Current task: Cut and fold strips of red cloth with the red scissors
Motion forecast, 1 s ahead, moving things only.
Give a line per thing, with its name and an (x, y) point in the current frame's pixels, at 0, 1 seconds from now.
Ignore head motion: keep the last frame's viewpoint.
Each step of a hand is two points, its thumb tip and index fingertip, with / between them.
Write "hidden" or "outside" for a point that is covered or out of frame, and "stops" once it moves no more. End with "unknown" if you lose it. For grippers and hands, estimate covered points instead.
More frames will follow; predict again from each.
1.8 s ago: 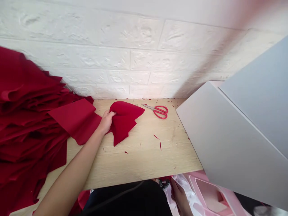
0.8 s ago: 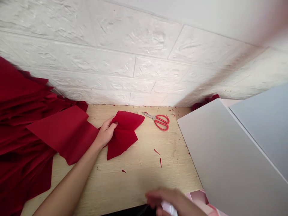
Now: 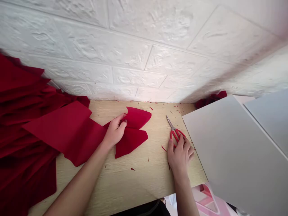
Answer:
long red cloth strip: (95, 133) (121, 143)
red-handled scissors: (175, 132) (186, 139)
left hand: (127, 120)/(131, 119) (146, 164)/(148, 150)
right hand: (172, 139)/(180, 134) (156, 150)/(158, 137)

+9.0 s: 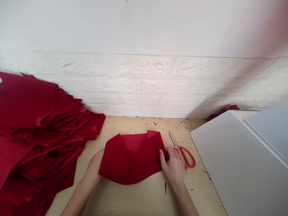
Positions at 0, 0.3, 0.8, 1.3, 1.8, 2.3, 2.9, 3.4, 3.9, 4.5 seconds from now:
long red cloth strip: (133, 159) (133, 154) (137, 158) (137, 156) (139, 151) (141, 146) (142, 145) (144, 146) (144, 143) (131, 171)
left hand: (113, 154)/(115, 151) (106, 152)/(109, 140) (106, 149)/(103, 146) (117, 150)/(115, 144) (104, 143)/(104, 137) (105, 146)/(100, 142) (122, 141)/(121, 134) (127, 136)/(124, 137) (127, 132)/(125, 128) (139, 146)/(139, 135)
right hand: (162, 149)/(163, 154) (168, 148)/(168, 153) (170, 148)/(171, 148) (170, 146)/(172, 148) (173, 147)/(175, 148) (179, 148)/(181, 147) (181, 146)/(178, 149) (186, 147)/(181, 149) (181, 147)/(189, 143) (180, 149)/(181, 146)

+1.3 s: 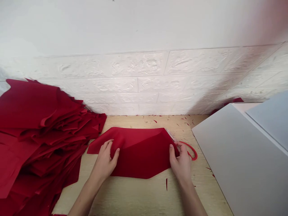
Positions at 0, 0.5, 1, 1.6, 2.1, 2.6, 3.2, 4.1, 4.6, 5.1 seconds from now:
long red cloth strip: (137, 152) (139, 148) (140, 143) (142, 142) (144, 143) (144, 140) (131, 167) (148, 129) (118, 132) (120, 151)
left hand: (118, 148)/(115, 141) (104, 140)/(104, 135) (106, 144)/(101, 140) (122, 139)/(122, 132) (126, 134)/(124, 135) (127, 130)/(125, 126) (137, 143)/(138, 132) (120, 101)/(120, 98) (106, 117)/(106, 108) (87, 153)/(86, 147)
right hand: (170, 143)/(172, 145) (173, 143)/(175, 144) (180, 144)/(182, 143) (181, 142)/(179, 146) (187, 142)/(182, 145) (181, 143)/(190, 139) (180, 145)/(181, 142) (188, 151)/(187, 143) (137, 155)/(149, 136) (158, 151)/(160, 153)

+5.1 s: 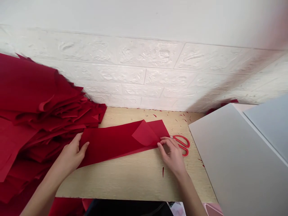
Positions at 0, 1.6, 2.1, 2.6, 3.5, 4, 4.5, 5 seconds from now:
long red cloth strip: (122, 142) (125, 143) (125, 143) (127, 143) (129, 141) (128, 144) (126, 148) (131, 140)
left hand: (89, 141)/(86, 136) (85, 145)/(85, 131) (91, 142)/(82, 135) (86, 145)/(82, 135) (104, 136)/(97, 130) (99, 138)/(96, 141) (96, 141)/(91, 147) (103, 127)/(99, 133)
right hand: (159, 143)/(160, 145) (170, 136)/(170, 143) (165, 136)/(167, 138) (171, 134)/(168, 135) (166, 136)/(168, 137) (168, 137)/(170, 133) (168, 140)/(166, 137) (170, 140)/(169, 138)

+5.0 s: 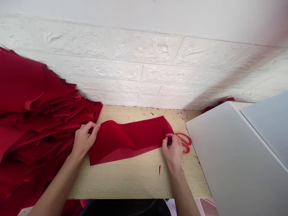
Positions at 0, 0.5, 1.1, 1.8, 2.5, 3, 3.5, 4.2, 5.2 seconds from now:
long red cloth strip: (128, 139) (124, 146) (125, 147) (123, 149) (124, 147) (124, 147) (125, 147) (125, 146) (126, 145)
right hand: (168, 138)/(166, 136) (167, 140)/(166, 134) (168, 139)/(168, 134) (170, 139)/(168, 133) (171, 140)/(168, 134) (170, 139)/(167, 136) (170, 139)/(167, 136) (172, 139)/(168, 136) (173, 138)/(169, 136)

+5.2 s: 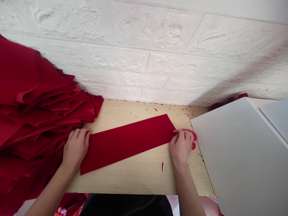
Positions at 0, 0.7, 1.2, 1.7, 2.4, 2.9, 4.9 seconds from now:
long red cloth strip: (129, 142) (127, 143) (129, 140) (131, 139) (130, 139) (130, 140) (119, 136)
left hand: (90, 133)/(90, 133) (90, 132)/(88, 134) (90, 132)/(88, 134) (116, 142)/(117, 130) (103, 147)/(94, 131) (103, 147)/(93, 130) (84, 133)/(77, 123)
right hand: (178, 135)/(173, 133) (120, 140)/(125, 125) (150, 128)/(157, 118) (150, 128)/(157, 118) (150, 129)/(157, 118) (158, 127)/(166, 117) (174, 128)/(170, 122)

